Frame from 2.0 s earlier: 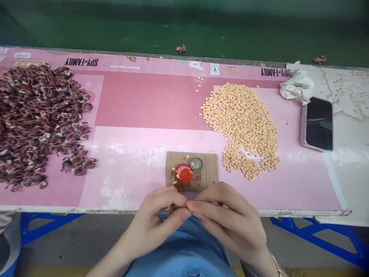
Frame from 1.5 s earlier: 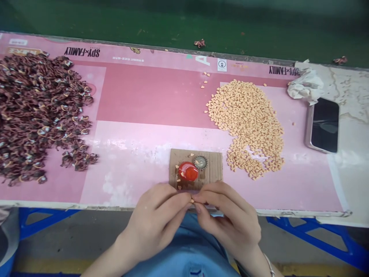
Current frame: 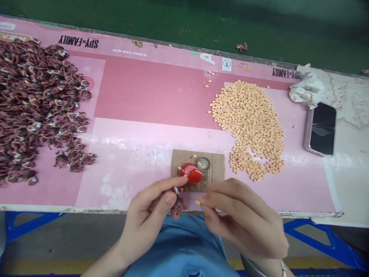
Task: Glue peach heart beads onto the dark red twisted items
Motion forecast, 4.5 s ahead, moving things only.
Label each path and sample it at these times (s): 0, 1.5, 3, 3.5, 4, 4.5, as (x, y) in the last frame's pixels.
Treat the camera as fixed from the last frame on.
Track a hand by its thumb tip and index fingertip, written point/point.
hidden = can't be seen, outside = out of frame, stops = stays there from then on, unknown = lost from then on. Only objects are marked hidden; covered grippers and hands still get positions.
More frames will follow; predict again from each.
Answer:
dark red twisted figure: (176, 203) (285, 47) stops
dark red twisted figure: hidden hidden (219, 223) (207, 209) (196, 198) (185, 197)
peach heart bead: hidden hidden (217, 216) (200, 212) (200, 207) (193, 206)
left hand: (173, 193)/(185, 179) (117, 29)/(108, 26) (200, 210)/(205, 219) (202, 205)/(203, 215) (187, 207)/(197, 203) (180, 209)/(187, 203)
right hand: (209, 191)/(202, 203) (265, 185)/(261, 184) (227, 209)/(221, 217) (209, 208)/(201, 209) (209, 202)/(201, 207) (199, 200)/(193, 209)

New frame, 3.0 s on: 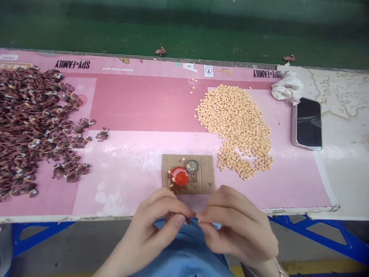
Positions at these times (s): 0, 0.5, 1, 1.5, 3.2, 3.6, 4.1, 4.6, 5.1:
dark red twisted figure: (187, 220) (178, 209) (171, 199) (162, 199) (154, 198) (156, 198) (125, 88) (129, 43) (129, 43)
dark red twisted figure: (102, 135) (102, 135) (102, 135) (102, 135) (102, 135) (102, 135) (102, 135) (102, 135) (107, 146)
peach heart bead: (197, 216) (184, 213) (183, 208) (177, 208) (177, 197) (168, 200) hidden hidden hidden
left hand: (181, 211)/(188, 220) (185, 206)/(186, 216) (171, 209)/(181, 205) (164, 211)/(173, 206) (159, 205)/(160, 218) (157, 212)/(164, 212) (130, 95)/(129, 91) (106, 53)/(102, 56) (106, 148)/(112, 146)
right hand: (205, 209)/(202, 216) (193, 209)/(183, 210) (191, 203)/(185, 208) (182, 202)/(177, 211) (186, 190)/(179, 200) (179, 205)/(165, 202) (254, 188)/(250, 169) (260, 183)/(249, 173) (253, 175)/(244, 171)

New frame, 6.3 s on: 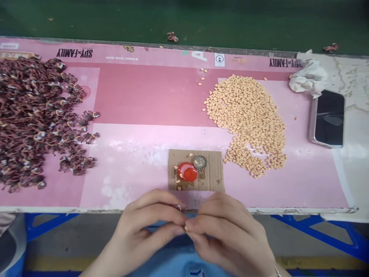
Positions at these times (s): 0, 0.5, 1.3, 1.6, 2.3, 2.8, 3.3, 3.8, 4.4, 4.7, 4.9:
dark red twisted figure: (178, 208) (179, 208) (161, 193) (158, 198) (150, 200) (151, 121) (126, 6) stops
dark red twisted figure: (89, 138) (89, 138) (89, 138) (89, 138) (89, 138) hidden hidden hidden (92, 129) (114, 152) (131, 168)
peach heart bead: (186, 229) (188, 222) (194, 175) (198, 180) hidden hidden hidden hidden hidden hidden hidden
peach heart bead: hidden hidden hidden hidden hidden hidden hidden hidden hidden (237, 185) (225, 193)
left hand: (185, 217)/(185, 225) (180, 211)/(185, 222) (159, 200)/(167, 201) (166, 202)/(166, 203) (166, 202)/(164, 200) (150, 123)/(145, 119) (107, 27)/(105, 36) (91, 120)/(94, 123) (105, 127)/(90, 128) unknown
right hand: (191, 217)/(191, 233) (193, 213)/(191, 224) (202, 173)/(197, 180) (204, 178)/(199, 187) unknown

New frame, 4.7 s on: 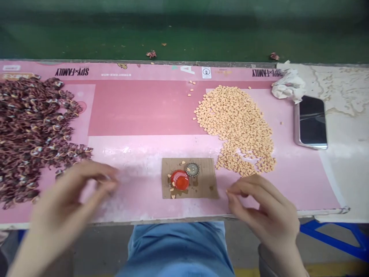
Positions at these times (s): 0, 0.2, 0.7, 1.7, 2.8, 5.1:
dark red twisted figure: (116, 170) (133, 188) (172, 226) hidden hidden (112, 42)
peach heart bead: (227, 192) (215, 200) (182, 224) (189, 183) (186, 183) hidden
right hand: (228, 187)/(226, 196) (192, 220)/(190, 240) (187, 217)/(181, 223) (196, 181)/(187, 190) (193, 180)/(188, 188) unknown

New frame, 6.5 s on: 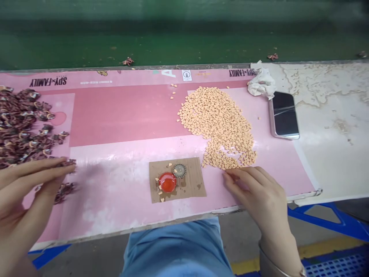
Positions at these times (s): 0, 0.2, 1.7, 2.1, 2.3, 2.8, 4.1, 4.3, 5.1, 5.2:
dark red twisted figure: hidden (100, 188) (136, 203) (136, 212) (134, 211) (142, 219) (134, 67) stops
peach heart bead: hidden hidden (173, 184) (171, 185) (169, 191) (153, 218) hidden hidden hidden hidden
right hand: (228, 172)/(228, 175) (234, 174)/(231, 179) (178, 181)/(176, 188) (176, 182)/(175, 192) (176, 186)/(170, 199) (157, 208)/(154, 221) unknown

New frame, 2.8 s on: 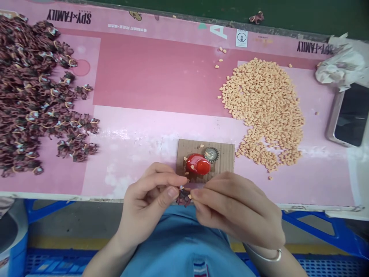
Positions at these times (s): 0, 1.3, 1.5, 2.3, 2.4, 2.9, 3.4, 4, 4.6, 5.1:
dark red twisted figure: (184, 195) outside stops
dark red twisted figure: hidden hidden hidden hidden (119, 151) (192, 205) (194, 188) (187, 181) (174, 185) (163, 188)
peach heart bead: (270, 178) (270, 178) (270, 178) (267, 174) (265, 171) (242, 211) (210, 208) (198, 197) (208, 166) (212, 171)
left hand: (179, 187)/(185, 182) (86, 8)/(96, 30) (89, 74)/(85, 78) unknown

